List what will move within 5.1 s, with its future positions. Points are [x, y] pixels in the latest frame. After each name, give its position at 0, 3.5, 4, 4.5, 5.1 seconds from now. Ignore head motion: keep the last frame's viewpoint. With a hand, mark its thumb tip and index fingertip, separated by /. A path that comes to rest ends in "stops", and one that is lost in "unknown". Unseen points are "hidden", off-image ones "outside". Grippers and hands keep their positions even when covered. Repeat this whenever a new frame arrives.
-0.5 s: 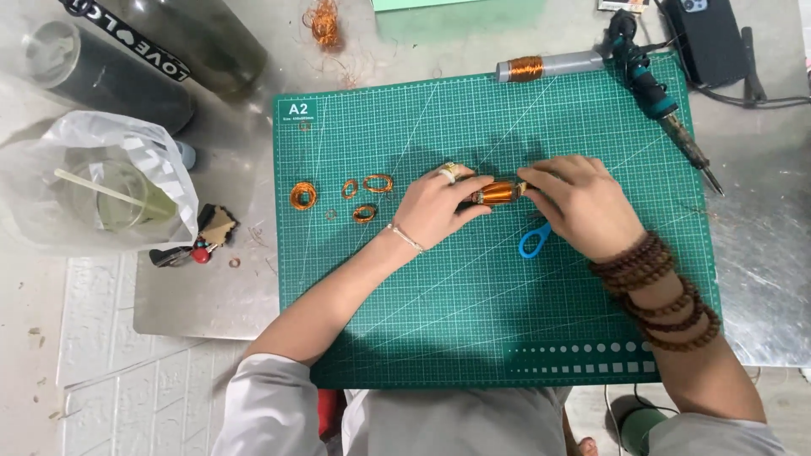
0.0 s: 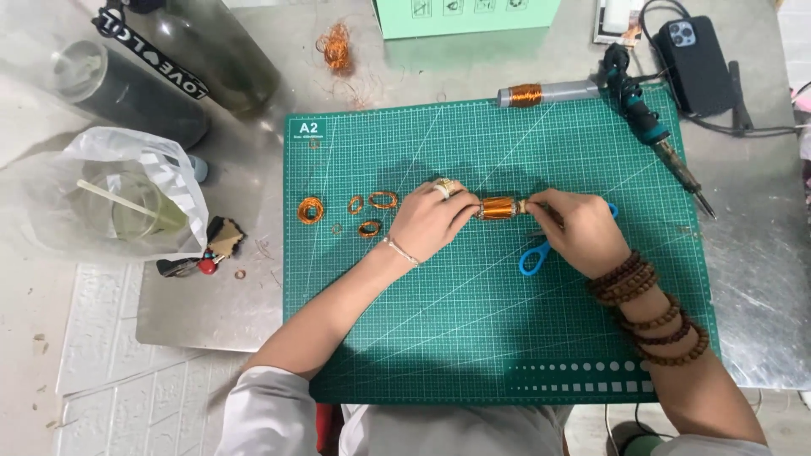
copper-wound cylindrical coil assembly: [498, 208] [507, 204] [509, 199] [514, 207] [509, 208]
left hand: [478, 206]/[474, 206] [479, 214]/[479, 213] [482, 215]/[480, 214] [487, 220]/[487, 218] [482, 224]/[480, 223]
right hand: [532, 208]/[531, 203] outside unknown

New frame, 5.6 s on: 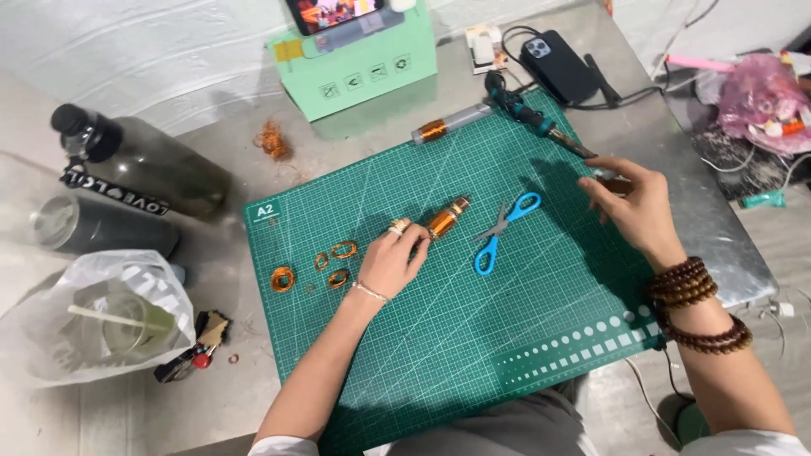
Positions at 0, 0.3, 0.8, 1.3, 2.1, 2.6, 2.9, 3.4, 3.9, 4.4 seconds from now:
copper-wound cylindrical coil assembly: [444, 222] [442, 222] [442, 224] [442, 224] [439, 221] [438, 225] [443, 226] [444, 226] [442, 232] [436, 241]
small bluish-white piece: [597, 188] [592, 185] [583, 178] hidden hidden [638, 176] [633, 186] [624, 202] stops
right hand: [584, 179]/[583, 168] [580, 169]/[567, 165] [571, 177]/[565, 173] [582, 173]/[562, 160] [587, 171]/[589, 167] [634, 171]/[641, 173] [641, 163]/[651, 173] unknown

